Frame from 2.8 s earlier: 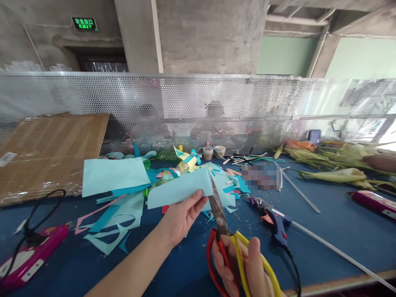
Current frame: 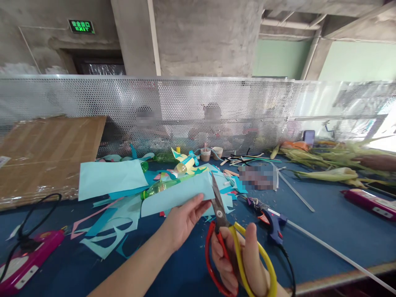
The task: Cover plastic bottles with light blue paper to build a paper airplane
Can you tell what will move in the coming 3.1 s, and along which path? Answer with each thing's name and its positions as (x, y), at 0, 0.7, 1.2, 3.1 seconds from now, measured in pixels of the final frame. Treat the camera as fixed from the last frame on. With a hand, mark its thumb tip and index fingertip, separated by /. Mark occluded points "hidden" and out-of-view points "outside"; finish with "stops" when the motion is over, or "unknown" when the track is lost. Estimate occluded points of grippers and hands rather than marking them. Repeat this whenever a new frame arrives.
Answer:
light blue paper sheet with folded edge: (179, 193) (178, 181) (179, 178) (179, 176)
scissors with red and yellow handles: (223, 224) (206, 213) hidden (212, 206)
left hand: (203, 194)/(200, 191) (195, 197)/(197, 187) (198, 200)/(199, 195) (197, 192)/(202, 198)
right hand: (250, 219)/(221, 253) (218, 196)/(198, 229) unknown

